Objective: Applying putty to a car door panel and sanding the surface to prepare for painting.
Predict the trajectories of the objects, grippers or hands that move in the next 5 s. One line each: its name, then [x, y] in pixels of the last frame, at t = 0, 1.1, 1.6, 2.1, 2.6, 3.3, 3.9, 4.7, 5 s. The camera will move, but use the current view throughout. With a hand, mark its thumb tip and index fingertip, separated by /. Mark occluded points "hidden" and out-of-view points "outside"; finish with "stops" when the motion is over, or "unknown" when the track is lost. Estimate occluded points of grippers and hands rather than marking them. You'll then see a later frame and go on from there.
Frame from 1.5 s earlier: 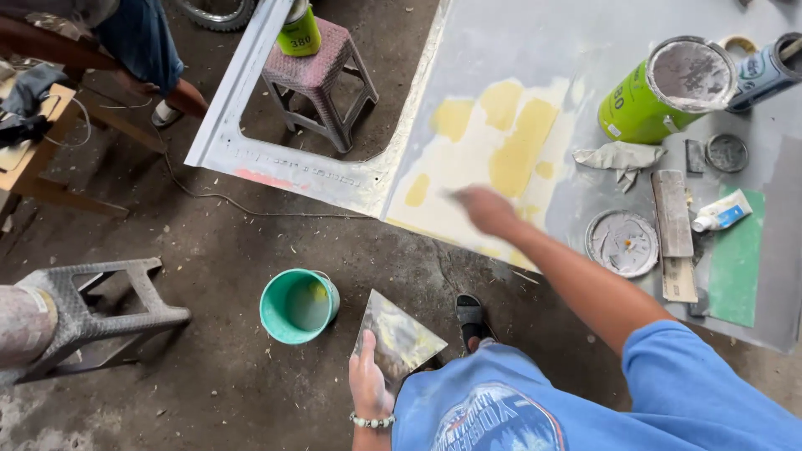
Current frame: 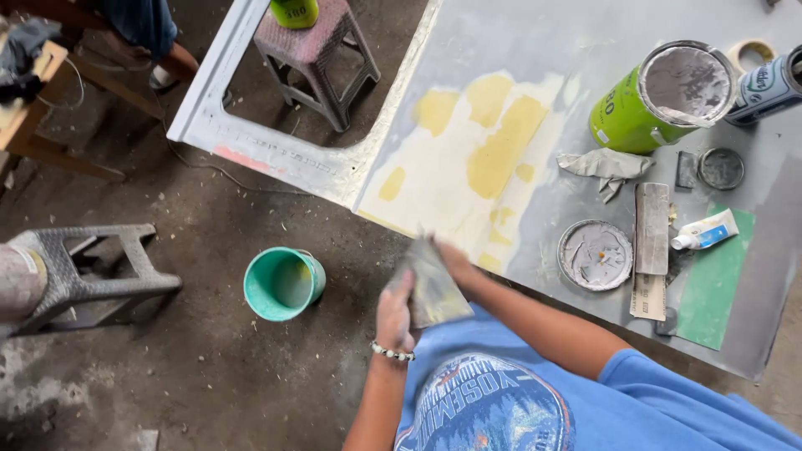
metal putty scraper with yellow smears: [434, 293] [319, 239] [317, 260] [276, 245] [305, 246] [294, 248] [294, 242] stops
dark metal putty scraper: [419, 257] [399, 288] [433, 233] [405, 251] [317, 254] [302, 284] [304, 271] [326, 264] [304, 271]
left hand: [402, 276]/[414, 273] [292, 245]/[310, 264] [285, 244]/[309, 236] [240, 246]/[264, 242] [294, 266]/[294, 239] [249, 260]/[289, 207] [258, 269]/[302, 220] [260, 265]/[303, 224] [260, 260]/[303, 223]
right hand: [434, 241]/[432, 246] [412, 268]/[405, 273] [458, 198]/[444, 197] [420, 239]/[430, 243] [334, 298]/[309, 273] [335, 320]/[299, 287] [336, 297]/[303, 269] [322, 307]/[286, 281] [324, 300]/[284, 277]

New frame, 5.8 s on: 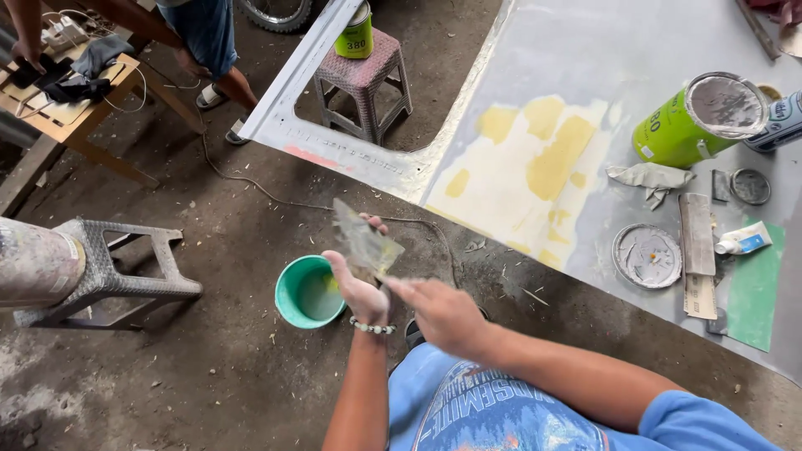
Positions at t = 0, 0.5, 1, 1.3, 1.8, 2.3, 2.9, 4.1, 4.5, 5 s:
metal putty scraper with yellow smears: [365, 244] [364, 239] [358, 240] [362, 240] [363, 245] [374, 234] [375, 226] [369, 228] [378, 219] [360, 247]
dark metal putty scraper: [399, 281] [390, 260] [394, 262] [390, 260] [391, 262] [392, 264] [386, 263] [386, 252] [392, 249] [431, 242]
left hand: [328, 250]/[366, 213] [330, 247]/[373, 217] [315, 243]/[362, 211] [327, 245]/[377, 219] [323, 248]/[373, 218] [343, 249]/[382, 220] [347, 252]/[381, 223] [354, 248]/[385, 220] [361, 249]/[391, 226] [325, 250]/[335, 236]
right hand: [419, 304]/[388, 277] [421, 282]/[396, 250] [430, 285]/[399, 261] [427, 275]/[395, 251] [431, 277]/[398, 255] [424, 269]/[397, 238] [408, 270]/[387, 237] [404, 249]/[382, 216] [412, 248]/[389, 219] [433, 238]/[423, 219]

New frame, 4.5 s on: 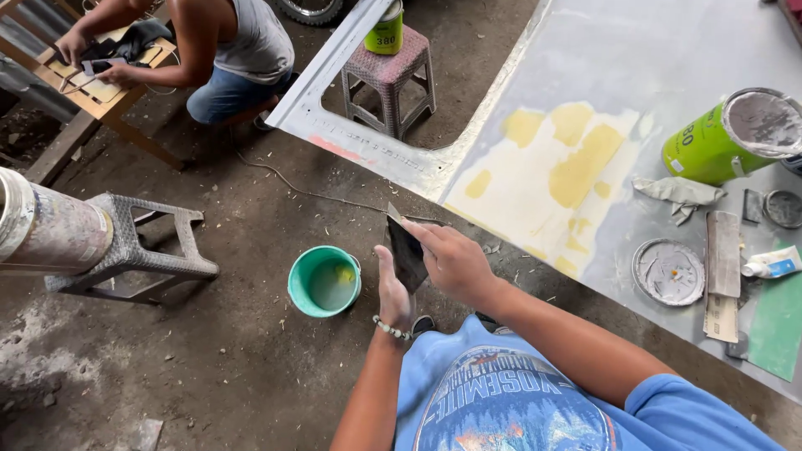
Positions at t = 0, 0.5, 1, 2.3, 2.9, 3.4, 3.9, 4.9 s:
metal putty scraper with yellow smears: [393, 223] [374, 250] [386, 257] [403, 256] [397, 255] [400, 255] [406, 299] [403, 246]
dark metal putty scraper: [406, 253] [445, 248] [398, 296] [400, 284] [394, 291] [401, 286] [439, 242] [470, 256]
left hand: [375, 251]/[406, 230] [339, 250]/[350, 238] [382, 247]/[408, 243] [410, 268]/[428, 265] [407, 262]/[428, 257] [431, 269]/[446, 283] [412, 273]/[423, 281] [373, 238]/[372, 242]
right hand: [426, 253]/[404, 223] [447, 244]/[438, 224] [424, 319]/[384, 314] [420, 317]/[388, 304] [419, 315]/[383, 307] [421, 313]/[391, 299] [443, 234]/[448, 202] [471, 250]/[477, 237]

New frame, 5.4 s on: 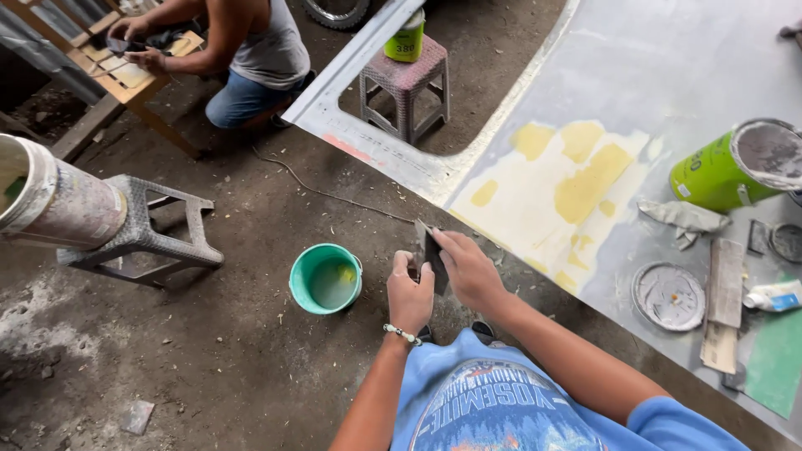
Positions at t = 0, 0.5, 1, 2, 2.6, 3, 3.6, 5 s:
metal putty scraper with yellow smears: [420, 248] [412, 242] [424, 250] [403, 245] [408, 249] [404, 250] [400, 252] [412, 257]
dark metal putty scraper: [435, 261] [423, 240] [462, 222] [430, 268] [429, 270] [426, 272] [423, 274] [436, 268]
left hand: [429, 263]/[419, 266] [414, 257]/[405, 247] [403, 251]/[402, 246] [392, 246]/[397, 242] [392, 250]/[398, 246] [403, 254]/[402, 248] [395, 255]/[397, 249] [418, 257]/[417, 253]
right hand: [443, 254]/[434, 231] [432, 275]/[421, 247] [467, 229]/[460, 207] [452, 284]/[421, 257] [450, 284]/[424, 255] [450, 276]/[430, 240] [450, 283]/[429, 250] [459, 276]/[440, 236]

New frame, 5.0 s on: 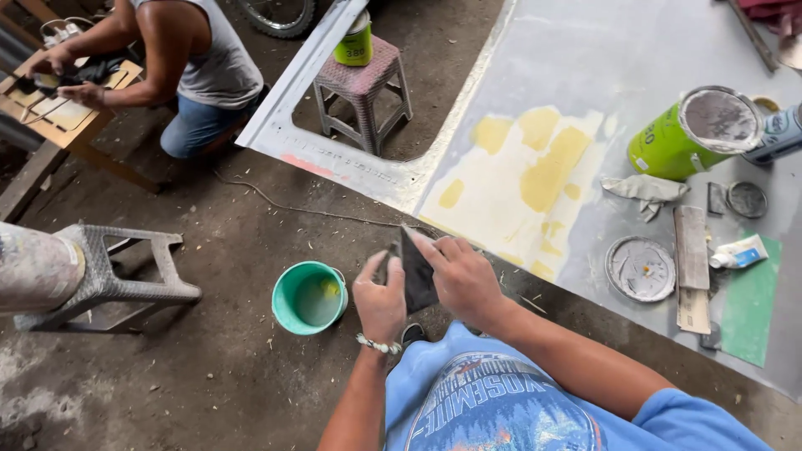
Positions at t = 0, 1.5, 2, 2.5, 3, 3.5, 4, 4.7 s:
metal putty scraper with yellow smears: [392, 261] [372, 262] [394, 266] [462, 318] [477, 319] [434, 289] [395, 254] [421, 244]
dark metal putty scraper: [417, 269] [444, 307] [435, 265] [493, 262] [493, 275] [408, 259] [375, 225] [414, 208]
left hand: [398, 260]/[396, 255] [346, 247]/[350, 244] [366, 261]/[364, 247] [444, 286]/[445, 291] [449, 288]/[460, 294] [403, 271]/[410, 282] [368, 237]/[373, 247] [402, 217]/[405, 228]
right hand: [441, 274]/[417, 238] [442, 280]/[461, 278] [452, 268]/[440, 261] [511, 230]/[493, 235] [514, 258]/[507, 262] [465, 213]/[477, 187] [425, 240]/[430, 209] [450, 264]/[466, 232]

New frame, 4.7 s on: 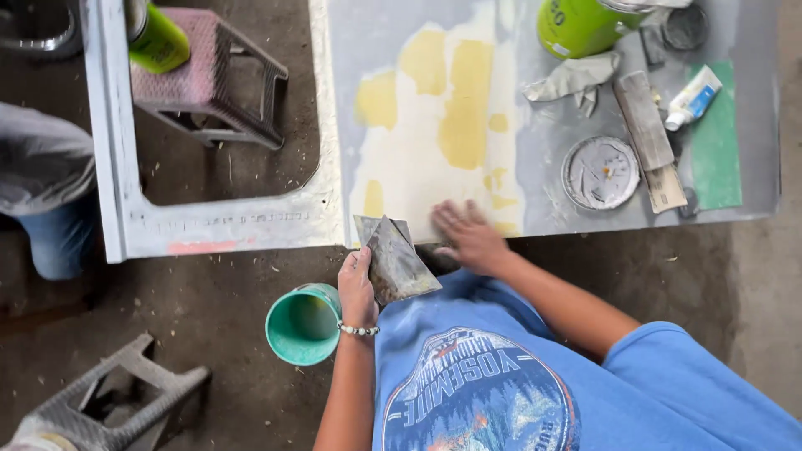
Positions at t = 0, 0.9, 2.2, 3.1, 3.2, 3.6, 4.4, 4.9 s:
metal putty scraper with yellow smears: [400, 264] [421, 263] [458, 303] [469, 298] [467, 294] [451, 299] [396, 288] [413, 274]
dark metal putty scraper: [370, 232] [400, 227] [556, 246] [592, 234] [543, 235] [550, 227] [402, 241] [429, 232]
left hand: [364, 250]/[375, 258] [391, 244]/[400, 247] [432, 290]/[434, 298] [441, 280]/[443, 287] [442, 275]/[444, 284] [422, 286]/[428, 292] [364, 279]/[370, 281] [405, 256]/[399, 261]
right hand: [438, 254]/[434, 212] [480, 253]/[513, 219] [558, 252]/[562, 245] [593, 239]/[603, 229] [556, 239]/[565, 228] [565, 234]/[584, 221] [413, 249]/[417, 240] [455, 238]/[440, 248]

